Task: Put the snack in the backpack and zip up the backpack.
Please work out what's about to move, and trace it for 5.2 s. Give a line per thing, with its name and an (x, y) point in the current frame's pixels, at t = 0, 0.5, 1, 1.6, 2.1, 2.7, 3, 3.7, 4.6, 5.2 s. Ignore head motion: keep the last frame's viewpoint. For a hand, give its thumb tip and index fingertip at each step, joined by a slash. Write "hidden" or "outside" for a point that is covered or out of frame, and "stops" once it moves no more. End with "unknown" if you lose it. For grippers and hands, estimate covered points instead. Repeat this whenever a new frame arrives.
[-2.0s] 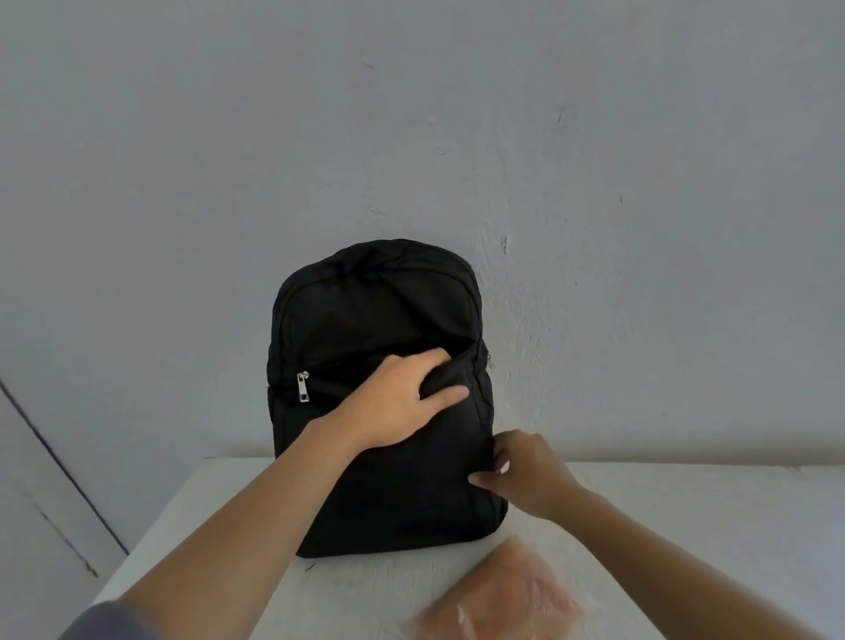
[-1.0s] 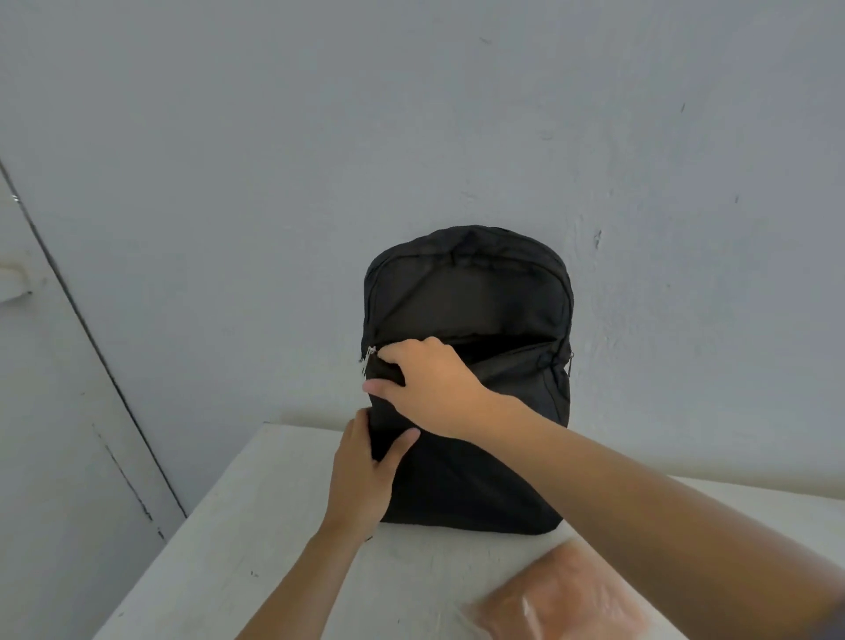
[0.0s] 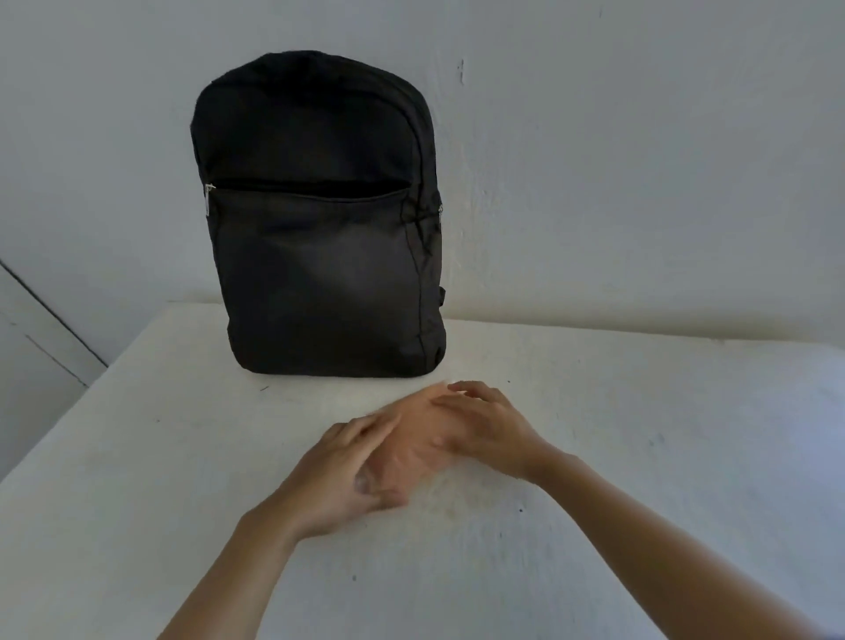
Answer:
black backpack: (323, 222) (323, 222) (323, 222) (323, 222) (323, 222) (323, 222) (323, 222) (323, 222) (316, 243) (301, 241)
orange snack in clear plastic packet: (412, 441) (456, 442) (469, 418) (468, 414) (476, 420) (470, 420) (467, 418) (369, 215) (324, 167) (306, 188)
left hand: (412, 496)/(398, 405) (437, 464)/(435, 419) (412, 377)/(434, 382) (409, 374)/(412, 368) (448, 379)/(455, 366) (491, 402)/(444, 377) (461, 381)/(430, 389) (301, 125)/(306, 161) (297, 203)/(285, 143) (288, 215)/(266, 183)
right hand: (436, 439)/(433, 395) (509, 427)/(506, 408) (532, 371)/(509, 388) (535, 372)/(518, 367) (523, 387)/(502, 382) (482, 397)/(486, 377) (492, 378)/(492, 382) (347, 217)/(378, 104) (303, 178)/(305, 113) (266, 193)/(275, 153)

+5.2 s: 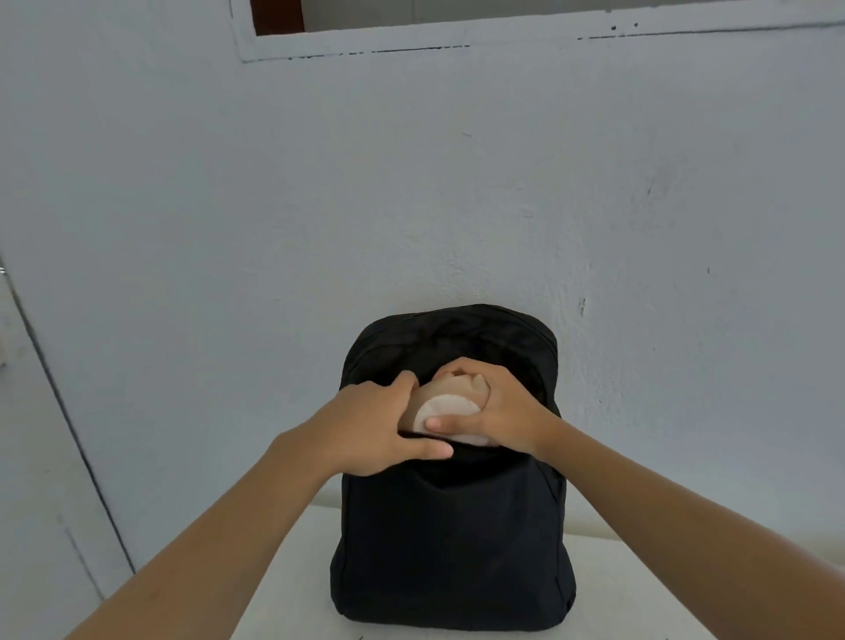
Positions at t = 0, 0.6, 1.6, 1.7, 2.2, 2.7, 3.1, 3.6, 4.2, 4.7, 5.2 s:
black backpack: (452, 471) (462, 474) (467, 480) (465, 481) (476, 481) (467, 477) (466, 476) (463, 474) (459, 474) stops
orange snack in clear plastic packet: (446, 409) (467, 429) (499, 441) (498, 439) hidden hidden hidden hidden hidden hidden hidden
left hand: (453, 451)/(416, 409) (497, 466)/(474, 398) (530, 454)/(494, 434) (528, 454)/(489, 426) (525, 434)/(506, 424) (453, 446)/(459, 435) (458, 458)/(446, 436) (449, 445)/(426, 444) (417, 440)/(408, 431) (341, 418)/(359, 438) (368, 396)/(370, 420)
right hand: (427, 425)/(433, 383) (472, 400)/(458, 401) (529, 494)/(538, 484) (532, 493)/(537, 475) (518, 458)/(528, 428) (481, 442)/(487, 441) (485, 448)/(493, 450) (482, 456)/(480, 441) (483, 454)/(477, 438) (357, 464)/(365, 418) (387, 410)/(398, 425)

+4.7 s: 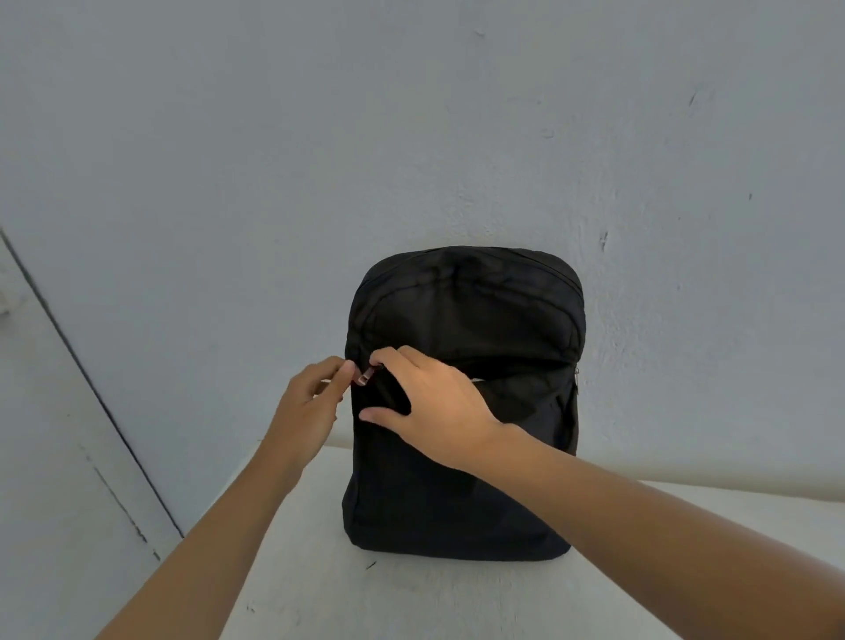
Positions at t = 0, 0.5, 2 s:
black backpack: (463, 405) (466, 408) (564, 412)
left hand: (345, 360)/(365, 380) (372, 336)/(375, 361) (496, 373)/(468, 375)
right hand: (363, 405)/(370, 359) (392, 350)/(404, 365) (695, 371)/(675, 353)

